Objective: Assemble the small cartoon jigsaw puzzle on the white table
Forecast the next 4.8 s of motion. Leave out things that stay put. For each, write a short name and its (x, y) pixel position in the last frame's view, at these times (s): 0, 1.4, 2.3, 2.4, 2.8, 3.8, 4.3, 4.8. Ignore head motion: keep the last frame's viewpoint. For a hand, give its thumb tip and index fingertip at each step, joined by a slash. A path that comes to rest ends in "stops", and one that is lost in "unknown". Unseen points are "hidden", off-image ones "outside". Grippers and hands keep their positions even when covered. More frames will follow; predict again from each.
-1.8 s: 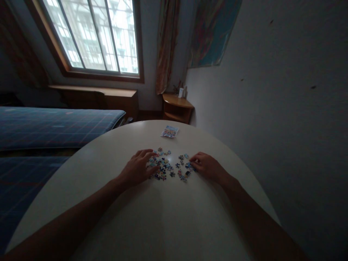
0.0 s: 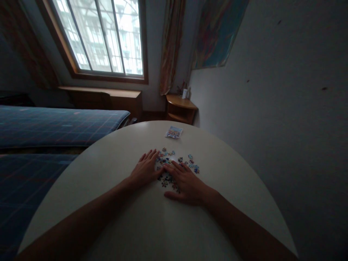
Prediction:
pile of colorful jigsaw pieces: (173, 165) (175, 155) stops
left hand: (164, 167)/(159, 152) (167, 183)/(173, 153) (168, 154)/(164, 144) (167, 153)/(164, 145) (164, 149)/(165, 153) (162, 164)/(167, 157) (164, 165)/(168, 164) (164, 166)/(168, 162)
right hand: (165, 197)/(163, 167) (185, 149)/(181, 145) (184, 161)/(180, 158) (184, 162)/(180, 158) (185, 160)/(183, 158) (182, 163)/(179, 158) (179, 170)/(174, 166) (178, 172)/(173, 167)

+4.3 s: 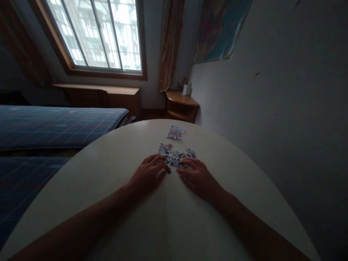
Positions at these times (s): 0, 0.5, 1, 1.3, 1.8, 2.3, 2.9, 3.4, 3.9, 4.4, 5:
orange patterned jigsaw piece: hidden hidden hidden (173, 175) (176, 186) (177, 190) stops
left hand: (164, 170)/(169, 168) (165, 170)/(169, 166) (165, 172)/(169, 165) (167, 176)/(172, 169) (171, 185)/(177, 179) (171, 190)/(177, 183) (170, 191)/(175, 189) (172, 191)/(175, 197) (174, 193)/(175, 197) (173, 197)/(178, 198) (175, 194)/(176, 198)
right hand: (182, 175)/(176, 171) (181, 178)/(175, 172) (179, 180)/(172, 175) (180, 179)/(174, 174) (180, 188)/(180, 183) (181, 193)/(180, 188) (181, 194)/(180, 189) (182, 192)/(183, 193) (181, 193)/(183, 193) (181, 176)/(181, 177) (184, 170)/(182, 164)

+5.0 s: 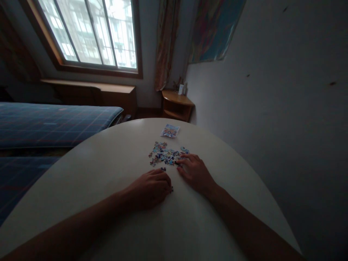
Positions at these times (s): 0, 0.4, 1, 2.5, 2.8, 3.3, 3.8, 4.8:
black jigsaw edge piece: (177, 163) (177, 163) (176, 166) (171, 214) stops
dark multicolored jigsaw piece: (164, 169) (164, 169) hidden (163, 170) (164, 171) (170, 177) (173, 178) (177, 192)
left hand: (169, 191)/(170, 195) (169, 191)/(171, 194) (163, 178)/(168, 176) (160, 171)/(164, 170) (161, 171)/(162, 170) (167, 177)/(165, 176) (170, 182)/(169, 182) (168, 185)/(168, 183)
right hand: (178, 167)/(177, 162) (178, 166)/(177, 162) (178, 166)/(177, 166) (175, 192)/(174, 193) (177, 181)/(176, 183) (174, 180)/(170, 175) (175, 177)/(173, 174) (182, 193)/(179, 192)

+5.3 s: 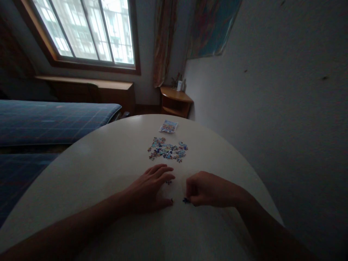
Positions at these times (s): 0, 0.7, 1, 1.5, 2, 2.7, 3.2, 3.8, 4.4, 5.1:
light blue jigsaw piece: hidden hidden hidden hidden hidden (173, 164) (167, 168) (168, 172) (168, 188) (169, 198)
left hand: (169, 203)/(175, 179) (167, 203)/(175, 178) (168, 202)/(177, 185) (166, 183)/(170, 181) (151, 156)/(152, 153) (158, 166)/(161, 161) (163, 167)/(164, 171) (166, 167)/(166, 170) (167, 181)/(169, 183) (167, 190)/(170, 192)
right hand: (194, 201)/(190, 201) (193, 201)/(191, 201) (193, 201)/(191, 201) (186, 179)/(185, 179) (181, 162)/(179, 157) (173, 166)/(171, 163) (167, 168)/(166, 162) (168, 176)/(168, 171) (171, 191)/(171, 187) (171, 204)/(175, 192)

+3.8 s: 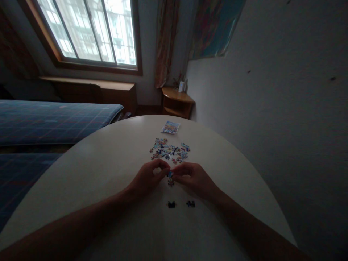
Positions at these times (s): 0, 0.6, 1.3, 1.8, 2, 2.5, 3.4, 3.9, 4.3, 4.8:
light blue jigsaw piece: (170, 174) (171, 190) (171, 200) stops
left hand: (168, 168)/(168, 171) (169, 183)/(171, 185) (169, 192)/(172, 194) (169, 194)/(171, 195) (169, 194)/(172, 195) (170, 195)/(171, 194) (156, 164)/(160, 158) (156, 165)/(158, 156) stops
right hand: (171, 178)/(170, 173) (173, 193)/(173, 189) (174, 206)/(177, 194) (174, 206)/(173, 196) (174, 206)/(173, 196) (176, 207)/(174, 197) (187, 167)/(187, 169) (187, 162)/(185, 161) (185, 164)/(181, 158) (185, 170)/(184, 166)

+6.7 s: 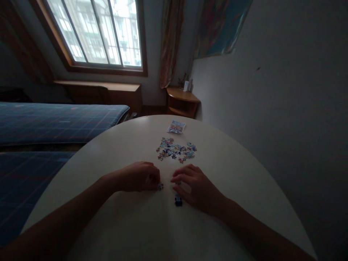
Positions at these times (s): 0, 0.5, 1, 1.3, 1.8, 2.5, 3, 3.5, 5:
reddish patterned jigsaw piece: (161, 157) (161, 157) (160, 158) (159, 161) (161, 168) (161, 172) (162, 173) (161, 173) (164, 183)
left hand: (156, 188)/(157, 186) (157, 187)/(159, 187) (156, 160)/(161, 159) (162, 166)/(159, 162) (160, 172)/(165, 168) (158, 171)/(161, 169) (159, 172)/(161, 170) (159, 171)/(160, 171) (159, 181)/(161, 183)
right hand: (175, 187)/(171, 184) (171, 217)/(161, 194) (173, 207)/(167, 187) (177, 189)/(173, 179) (177, 188)/(173, 180) (174, 212)/(164, 195) (174, 214)/(163, 194) (174, 214)/(163, 194) (175, 218)/(163, 194)

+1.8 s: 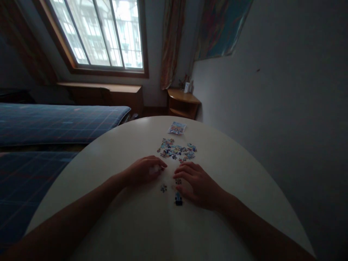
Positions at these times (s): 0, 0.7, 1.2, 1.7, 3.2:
reddish patterned jigsaw piece: (162, 168) (162, 172) (163, 173) (162, 173) (164, 183)
left hand: (160, 172)/(166, 168) (159, 171)/(162, 169) (160, 172)/(162, 170) (160, 171)/(161, 171) (160, 181)/(162, 183)
right hand: (177, 188)/(174, 180) (174, 212)/(164, 194) (175, 214)/(164, 194) (175, 213)/(164, 194) (175, 217)/(163, 194)

